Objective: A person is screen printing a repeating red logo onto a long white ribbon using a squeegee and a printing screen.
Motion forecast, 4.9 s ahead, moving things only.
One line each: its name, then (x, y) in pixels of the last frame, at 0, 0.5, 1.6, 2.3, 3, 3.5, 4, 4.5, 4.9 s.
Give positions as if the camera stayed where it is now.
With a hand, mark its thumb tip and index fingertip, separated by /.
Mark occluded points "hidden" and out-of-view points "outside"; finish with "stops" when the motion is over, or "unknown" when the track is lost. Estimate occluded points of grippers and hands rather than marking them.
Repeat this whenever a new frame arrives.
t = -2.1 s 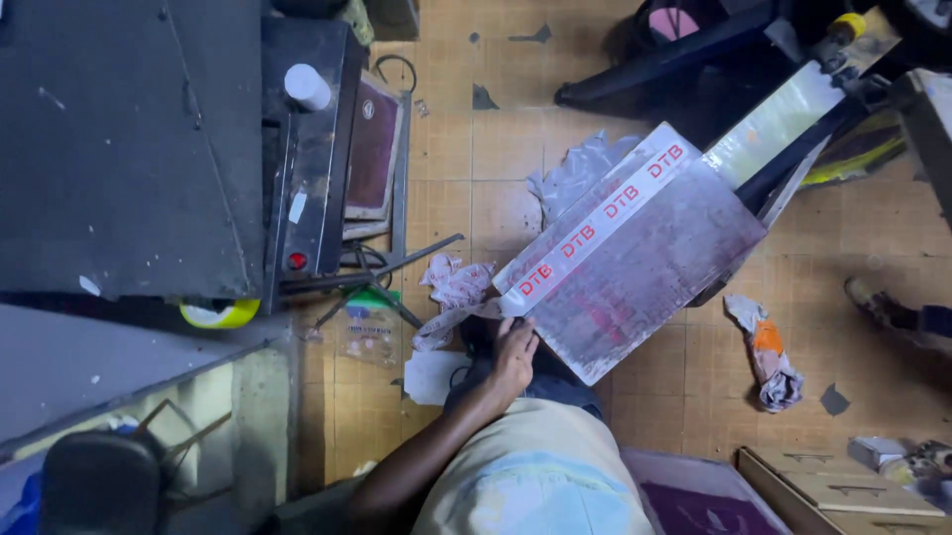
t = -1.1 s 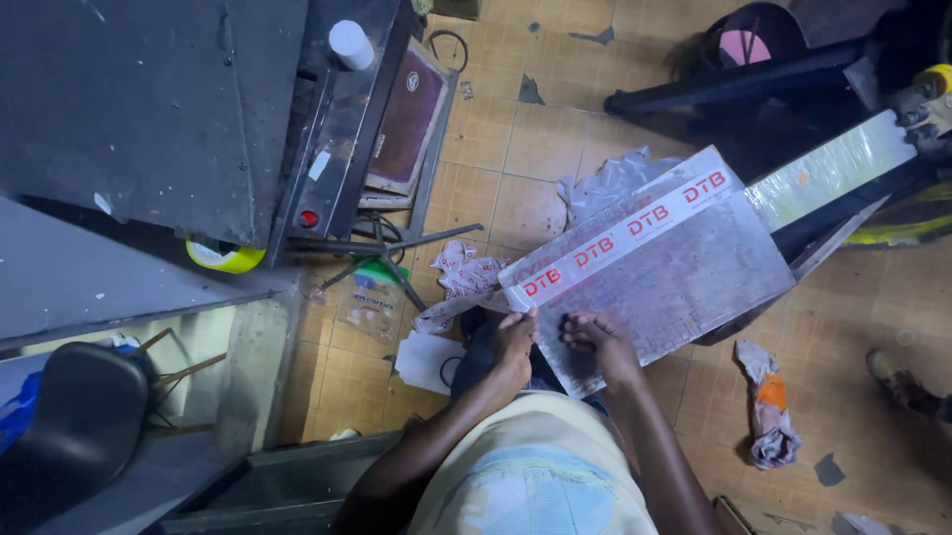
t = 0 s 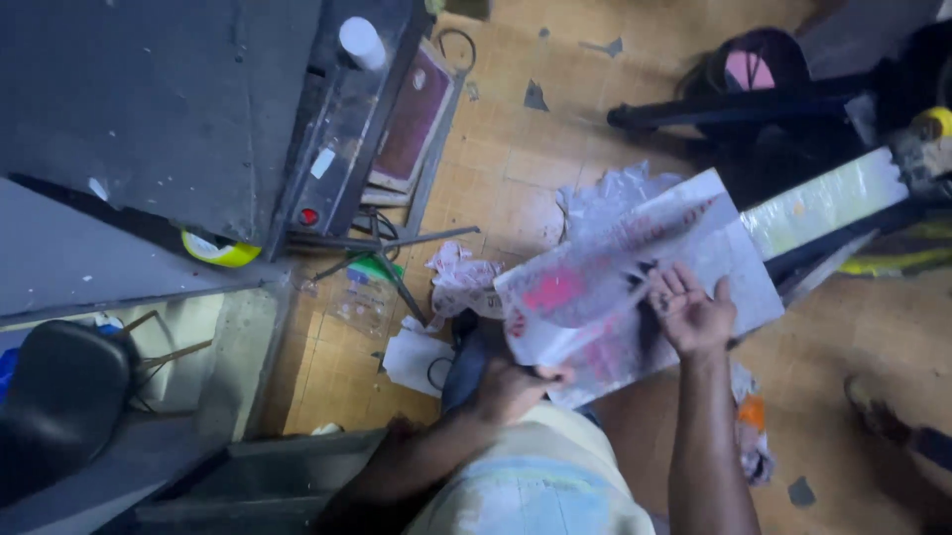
white ribbon with red logos: (573, 336) (560, 278) (522, 294) (528, 292) (530, 291) (536, 284) (563, 269) (574, 263) (603, 256)
left hand: (559, 381)/(557, 376) (401, 372)/(407, 369) (323, 393)/(325, 378) (337, 384)/(342, 381) (340, 387)/(346, 381) (356, 386)/(352, 372) (554, 334)/(540, 285) (546, 341)/(521, 291) (616, 414)/(632, 373)
right hand: (729, 275)/(676, 262) (732, 202)/(731, 197) (709, 209)/(720, 222) (714, 201)/(732, 210) (718, 208)/(731, 214) (726, 206)/(745, 217) (597, 263)/(622, 231) (584, 275)/(621, 246) (588, 376)/(593, 361)

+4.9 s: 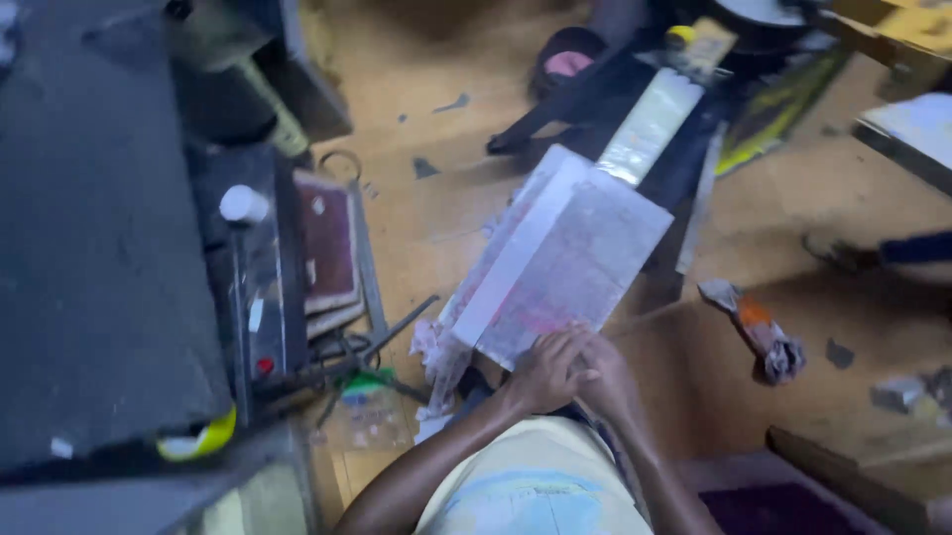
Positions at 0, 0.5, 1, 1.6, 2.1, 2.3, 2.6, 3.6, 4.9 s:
wood-framed printing screen with red ink: (915, 137) (915, 137) outside outside (706, 312) (647, 290) (592, 274) (604, 274) (594, 266)
small dark squeegee: hidden hidden hidden (834, 105) (834, 105) (834, 105) (701, 127) (561, 220) (557, 231)
yellow rotating press arm with screen clamp: (900, 37) hidden hidden outside (875, 23) (800, 52) (701, 86) stops
left hand: (597, 373)/(592, 332) (626, 391)/(633, 369) (634, 402)/(634, 392) (663, 420)/(674, 377) (460, 318)/(460, 301) (415, 336)/(424, 327) (405, 321)/(414, 325) (425, 333)/(426, 333) (427, 334)/(432, 341)

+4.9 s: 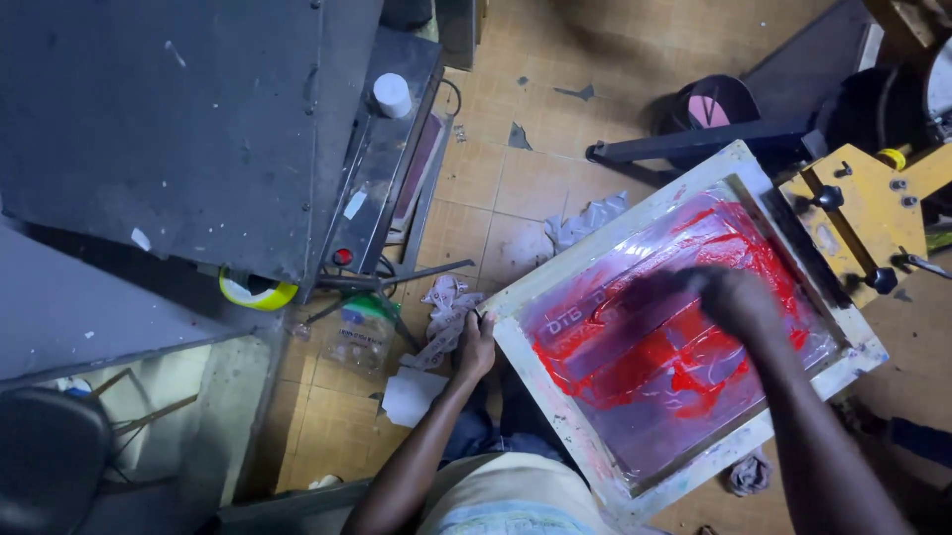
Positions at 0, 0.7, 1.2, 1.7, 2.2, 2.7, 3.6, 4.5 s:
wood-framed printing screen with red ink: (681, 327) (669, 330) (680, 329) (683, 333) (680, 329) (675, 321) (658, 321) (645, 313)
small dark squeegee: (687, 285) (751, 227) (599, 313) (693, 298) (712, 256) (554, 348) (819, 257) (840, 271)
yellow rotating press arm with screen clamp: (863, 215) (863, 215) (863, 215) (863, 215) (863, 215) (863, 215) (863, 215) (882, 200)
left hand: (489, 311)/(484, 318) (486, 320)/(484, 322) (485, 317)/(475, 317) (488, 334)/(483, 321) (481, 324)/(478, 321) (478, 310)/(472, 315) (532, 401)/(531, 403) (552, 401)/(551, 410)
right hand: (703, 299)/(682, 274) (749, 235)/(758, 230) (609, 346)/(613, 315) (688, 317)/(698, 304) (707, 271)/(715, 247) (549, 374)/(553, 343) (774, 296)/(776, 274) (622, 482)/(619, 469)

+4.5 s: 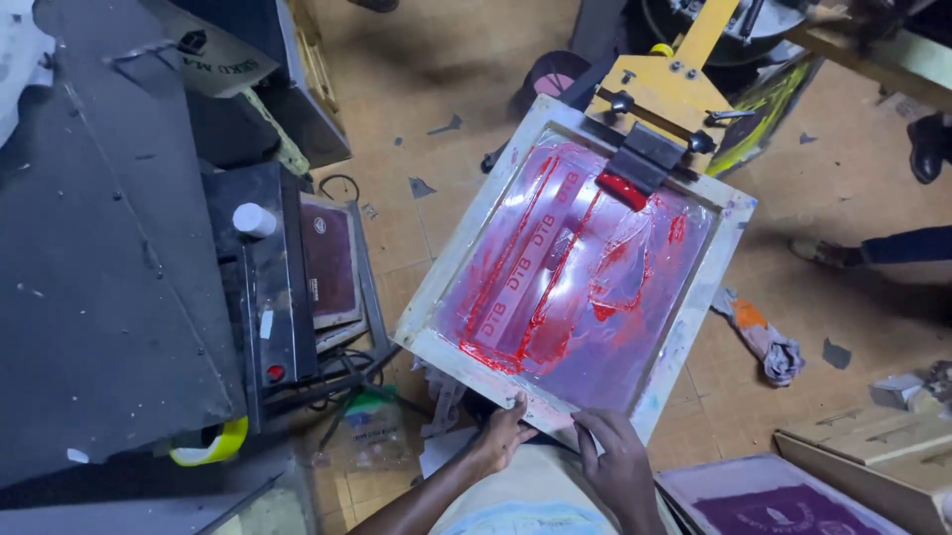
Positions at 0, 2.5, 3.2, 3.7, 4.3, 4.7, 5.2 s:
white ribbon with red logos: (443, 401) (443, 401) (533, 271) (534, 271) (523, 293) (500, 309) (492, 307)
wood-framed printing screen with red ink: (573, 275) (765, 167) stops
yellow rotating press arm with screen clamp: (666, 92) (736, 28) stops
left hand: (522, 392)/(533, 401) (520, 353)/(517, 364) (512, 345)/(505, 348) (505, 341)/(512, 350) (526, 316)/(531, 325) (500, 371)/(494, 367) (399, 488)/(390, 484)

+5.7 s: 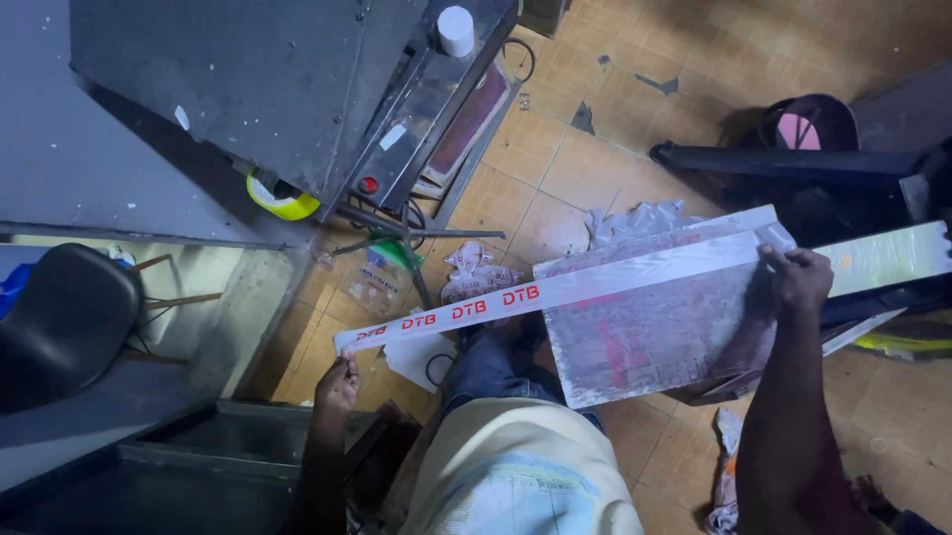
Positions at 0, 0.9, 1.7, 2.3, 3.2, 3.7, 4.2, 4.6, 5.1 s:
white ribbon with red logos: (565, 288) (557, 294) (565, 284) (617, 268) (462, 281) stops
wood-framed printing screen with red ink: outside outside outside outside outside outside outside (868, 459) (699, 317)
yellow rotating press arm with screen clamp: outside outside outside outside outside outside outside outside (950, 245)
left hand: (348, 349)/(351, 341) (338, 354)/(351, 347) (371, 348)/(371, 341) (475, 298)/(466, 285) (616, 345)/(615, 303) (644, 456)/(662, 443) (644, 473)/(651, 459) (571, 385)/(593, 387) (513, 276)/(515, 270)
right hand: (761, 245)/(778, 253) (757, 245)/(776, 258) (763, 235)/(785, 248) (632, 282)/(637, 273) (642, 373)/(644, 352) unknown

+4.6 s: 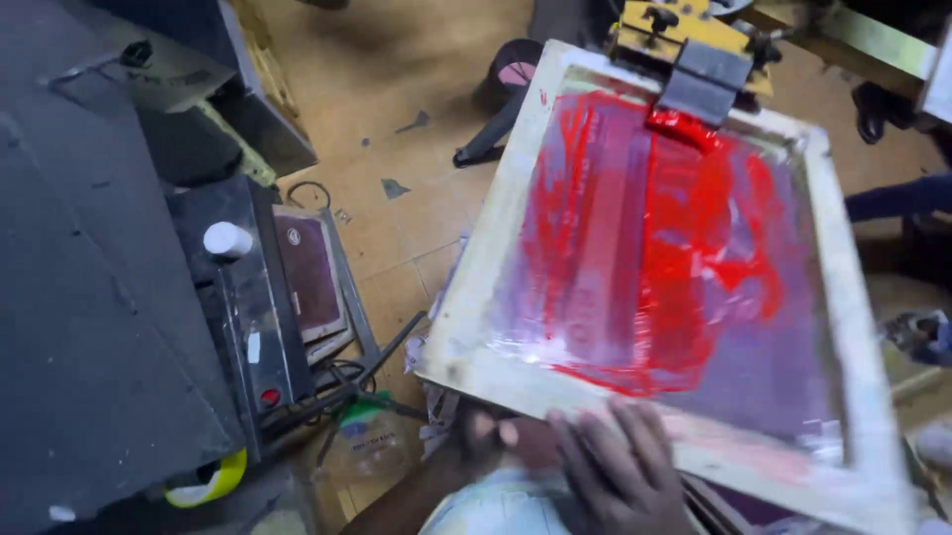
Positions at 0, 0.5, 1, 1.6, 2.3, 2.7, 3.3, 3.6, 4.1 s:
wood-framed printing screen with red ink: (662, 267) (559, 257) (556, 251) (558, 255) (567, 251) (558, 250) (570, 259) (560, 248) (562, 252)
small dark squeegee: (699, 92) (699, 92) (571, 170) (505, 262) (486, 271) (474, 317) (510, 231) (433, 334) (568, 180)
yellow rotating press arm with screen clamp: (692, 33) (627, 85) stops
left hand: (510, 393)/(533, 375) (427, 356)/(429, 347) (429, 352)/(433, 348) (439, 351)/(444, 358) (466, 368)/(481, 384) (456, 369)/(470, 389) (460, 371)/(475, 384) (449, 361)/(461, 373) (450, 368)/(462, 376)
right hand: (565, 480)/(561, 431) (613, 198)/(613, 200) (585, 182)/(592, 170) (542, 282)/(542, 263) (532, 288)/(526, 264) (527, 329)/(526, 308) (547, 243)/(544, 218) (483, 362)/(475, 332) (593, 193)/(591, 171)

